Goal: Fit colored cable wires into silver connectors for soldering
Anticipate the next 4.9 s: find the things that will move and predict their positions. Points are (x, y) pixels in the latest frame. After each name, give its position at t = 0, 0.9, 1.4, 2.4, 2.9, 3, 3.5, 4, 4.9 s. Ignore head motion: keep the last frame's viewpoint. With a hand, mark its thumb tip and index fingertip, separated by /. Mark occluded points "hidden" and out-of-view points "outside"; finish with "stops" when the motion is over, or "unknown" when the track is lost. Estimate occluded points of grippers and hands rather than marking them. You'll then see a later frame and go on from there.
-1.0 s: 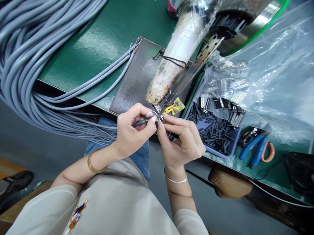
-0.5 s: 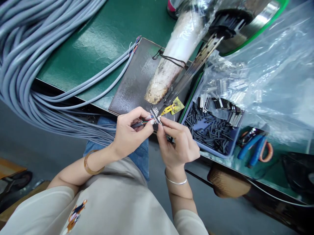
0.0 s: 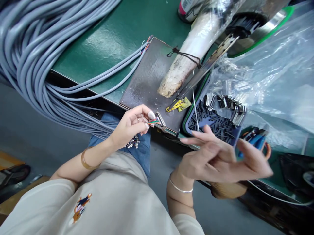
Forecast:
gray cable with colored wires: (146, 123) (154, 112) (157, 110) (157, 110) (158, 110) (157, 110) (156, 127) (144, 132) (144, 132)
silver multi-pin connector: (160, 119) (165, 108) (169, 107) (168, 109) (170, 108) (169, 109) (169, 129) (158, 137) (160, 135)
thin solder wire: (195, 108) (182, 107) (182, 106) (182, 106) (181, 107) (181, 107) (182, 110) stops
left hand: (150, 128)/(152, 120) (164, 115)/(154, 113) (166, 112)/(158, 111) (166, 114)/(157, 112) (167, 114)/(159, 112) (166, 115)/(157, 112) (170, 130)/(156, 124) (153, 133)/(152, 129) (154, 132)/(146, 127)
right hand: (165, 128)/(173, 126) (168, 121)/(170, 125) (170, 119)/(172, 122) (168, 118)/(171, 125) (168, 117)/(171, 121) (166, 118)/(170, 124) (165, 136)/(168, 142) (163, 133)/(166, 139) (164, 129)/(169, 137)

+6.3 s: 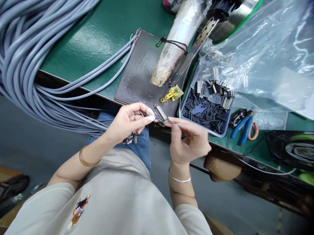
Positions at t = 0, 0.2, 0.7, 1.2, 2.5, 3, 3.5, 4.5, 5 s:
gray cable with colored wires: (147, 117) (146, 113) (143, 110) (144, 106) (148, 104) (147, 107) stops
silver multi-pin connector: (160, 114) (158, 111) (161, 101) (161, 96) (159, 100) (161, 105) (160, 97) (158, 97) (159, 99)
left hand: (159, 120)/(150, 118) (160, 117)/(151, 115) (157, 105)/(153, 106) (159, 102)/(155, 104) (159, 105)/(154, 106) (160, 111)/(155, 112) (154, 105)/(155, 105) stops
right hand: (172, 124)/(175, 123) (161, 122)/(163, 125) (164, 113)/(166, 117) (165, 108)/(167, 112) (165, 110)/(166, 112) (173, 112)/(177, 115) (163, 110)/(165, 114) (161, 108)/(163, 113) (160, 111)/(161, 116)

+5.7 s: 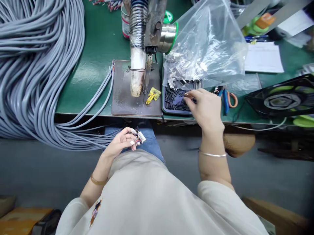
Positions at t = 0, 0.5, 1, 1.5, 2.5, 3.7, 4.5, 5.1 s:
gray cable with colored wires: (132, 138) (130, 134) (139, 125) (138, 129) (139, 129) (136, 124) (134, 113) (133, 111)
silver multi-pin connector: (141, 136) (142, 134) (149, 122) hidden hidden (142, 118) (139, 106) (139, 100)
thin solder wire: (180, 86) (178, 86) (171, 90) (161, 99) (159, 100) (157, 99) hidden hidden
left hand: (136, 143)/(135, 135) (139, 137)/(139, 136) (147, 126)/(142, 125) (151, 130)/(151, 131) (147, 138)/(145, 124) (147, 123)/(145, 124) (143, 111)/(141, 113) (142, 106)/(141, 108)
right hand: (184, 98)/(183, 99) (183, 96)/(183, 96) (178, 103)/(178, 102) (149, 125)/(149, 127) (142, 129)/(149, 131) (150, 122)/(150, 125) (150, 113)/(153, 116) (150, 109)/(152, 111)

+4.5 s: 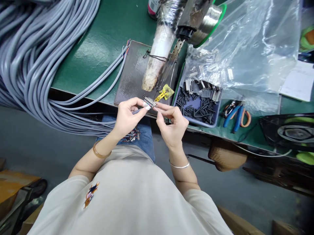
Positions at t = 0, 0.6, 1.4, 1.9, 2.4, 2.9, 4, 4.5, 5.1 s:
gray cable with colored wires: (139, 108) (139, 105) (139, 104) (139, 108) (141, 122) (110, 137) hidden hidden hidden
silver multi-pin connector: (150, 102) (153, 95) (153, 95) (152, 98) (153, 115) (129, 142) hidden hidden hidden
gray cable with colored wires: (118, 74) (118, 74) (118, 74) (118, 74) (118, 74) (117, 76) (142, 118) stops
thin solder wire: hidden hidden (171, 84) (169, 83) (167, 92) hidden (166, 102) (165, 97) (165, 99)
left hand: (151, 108)/(147, 109) (150, 103)/(148, 104) (151, 103)/(147, 105) (150, 106)/(148, 108) (151, 121)/(152, 123) (119, 94)/(120, 94) (152, 122)/(147, 121) (149, 123)/(146, 120) (148, 122)/(149, 121)
right hand: (158, 113)/(160, 117) (158, 107)/(160, 111) (157, 106)/(157, 110) (156, 107)/(157, 111) (164, 116)/(165, 116) (204, 134)/(235, 125) (152, 119)/(151, 121) (155, 117)/(154, 118) (151, 118)/(153, 121)

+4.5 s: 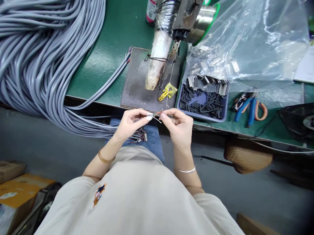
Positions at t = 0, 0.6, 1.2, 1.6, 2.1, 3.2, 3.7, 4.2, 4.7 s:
thin solder wire: (168, 95) (168, 97) (160, 101) (163, 100) (164, 100) (163, 100) (165, 100) (165, 99) (167, 98)
right hand: (159, 114)/(159, 116) (156, 115)/(158, 119) (151, 117)/(152, 119) (152, 116)/(152, 118) (153, 116)/(154, 118) (154, 114)/(155, 117) (154, 117)/(153, 118) (154, 117)/(155, 121) (160, 116)/(156, 118)

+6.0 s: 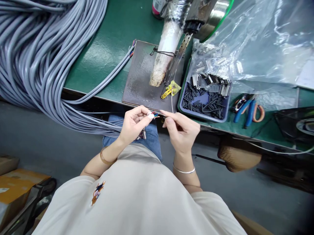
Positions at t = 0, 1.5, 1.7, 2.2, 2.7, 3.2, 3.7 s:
gray cable with colored wires: (148, 116) (153, 142) (154, 167) (139, 117) (150, 111) (151, 109) (152, 102)
silver multi-pin connector: hidden hidden hidden (201, 81) (181, 113) (165, 104) (165, 100)
thin solder wire: (172, 99) (196, 97) (204, 80) (184, 63) (191, 84) hidden hidden
left hand: (156, 116)/(150, 119) (160, 145)/(162, 153) (161, 169)/(162, 179) (145, 114)/(139, 117) (159, 111)/(153, 114) (161, 109)/(159, 111) (162, 103)/(157, 106)
right hand: (168, 117)/(161, 112) (190, 128)/(194, 127) (209, 104)/(215, 110) (199, 81)/(205, 85) (187, 114)/(193, 119) (171, 110)/(171, 111) (168, 108)/(169, 111)

